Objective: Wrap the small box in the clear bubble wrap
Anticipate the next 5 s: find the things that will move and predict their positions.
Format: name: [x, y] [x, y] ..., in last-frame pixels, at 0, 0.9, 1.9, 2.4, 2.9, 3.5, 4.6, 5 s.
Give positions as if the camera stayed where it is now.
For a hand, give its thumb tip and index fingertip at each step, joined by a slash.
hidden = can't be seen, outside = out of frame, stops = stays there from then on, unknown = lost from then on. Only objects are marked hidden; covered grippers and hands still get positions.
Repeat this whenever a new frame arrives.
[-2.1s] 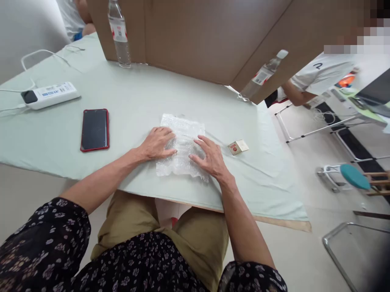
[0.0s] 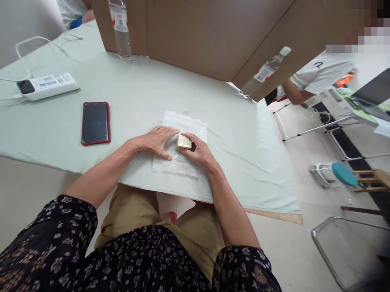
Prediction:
clear bubble wrap sheet: [180, 144] [184, 133] [186, 135] [187, 135] [186, 137] [181, 135] [186, 134] [191, 134]
left hand: [171, 160]/[181, 133] [179, 130]/[185, 127] [182, 137]/[178, 138] [182, 137]/[178, 138] [182, 137]/[178, 138] [171, 137]/[173, 129] [170, 138]/[165, 138] [178, 140]/[179, 141]
right hand: [180, 149]/[179, 134] [190, 138]/[190, 141] [186, 139]/[189, 142] [187, 140]/[190, 143] [200, 134]/[198, 136] [179, 149]/[176, 143] [175, 149]/[176, 141] [179, 151]/[177, 146]

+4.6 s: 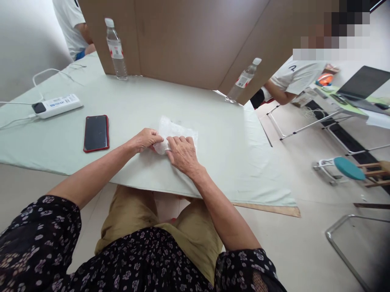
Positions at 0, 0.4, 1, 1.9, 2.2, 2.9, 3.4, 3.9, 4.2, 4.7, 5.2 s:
clear bubble wrap sheet: [175, 136] [180, 136] [184, 142] [180, 139] [178, 136] [178, 137] [177, 139] [179, 140] [177, 143] [175, 149] [176, 141]
left hand: [162, 141]/[157, 141] [169, 142]/[170, 142] [173, 147]/[176, 145] [176, 148]/[178, 145] [174, 148]/[178, 143] [172, 147]/[178, 135] [172, 147]/[180, 137] [173, 147]/[178, 141] [173, 147]/[173, 139] [172, 148]/[172, 143] [171, 148]/[176, 140]
right hand: [167, 150]/[168, 143] [171, 152]/[169, 148] [198, 152]/[204, 147] [181, 139]/[186, 130] [178, 140]/[182, 133] [187, 141]/[186, 131] [183, 140]/[180, 129] [176, 130]/[178, 129] [177, 130]/[178, 131] [172, 156]/[171, 145] [176, 141]/[176, 139]

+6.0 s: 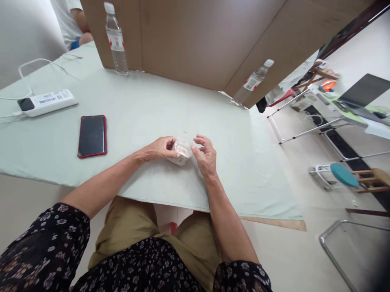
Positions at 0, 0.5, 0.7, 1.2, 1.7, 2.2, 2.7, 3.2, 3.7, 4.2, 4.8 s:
left hand: [180, 156]/[180, 148] [180, 156]/[180, 148] [181, 157]/[181, 148] [180, 159]/[183, 148] [179, 160]/[185, 150] [179, 158]/[185, 151] [183, 157]/[183, 153] [183, 153]/[183, 151] [178, 150]/[179, 149] [176, 149]/[178, 150] [175, 148]/[180, 148]
right hand: [193, 146]/[193, 142] [191, 147]/[191, 145] [189, 149]/[186, 146] [190, 149]/[190, 145] [187, 149]/[185, 149] [189, 146]/[191, 140] [186, 146]/[190, 147] [184, 148]/[185, 151] [181, 149]/[179, 153] [174, 157]/[175, 152] [173, 155]/[176, 152]

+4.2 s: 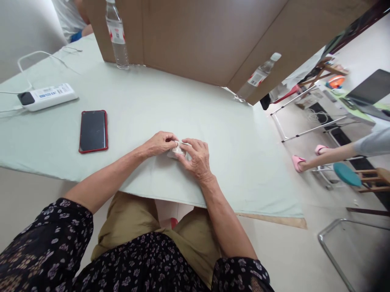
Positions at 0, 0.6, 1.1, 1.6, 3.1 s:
left hand: [178, 145]/[179, 146] [176, 144]/[181, 144] [176, 144]/[181, 145] [176, 143]/[179, 138] [176, 145]/[173, 147]
right hand: [175, 153]/[176, 148] [174, 152]/[177, 148] [179, 151]/[185, 142] [179, 152]/[182, 144] [183, 146]/[183, 142]

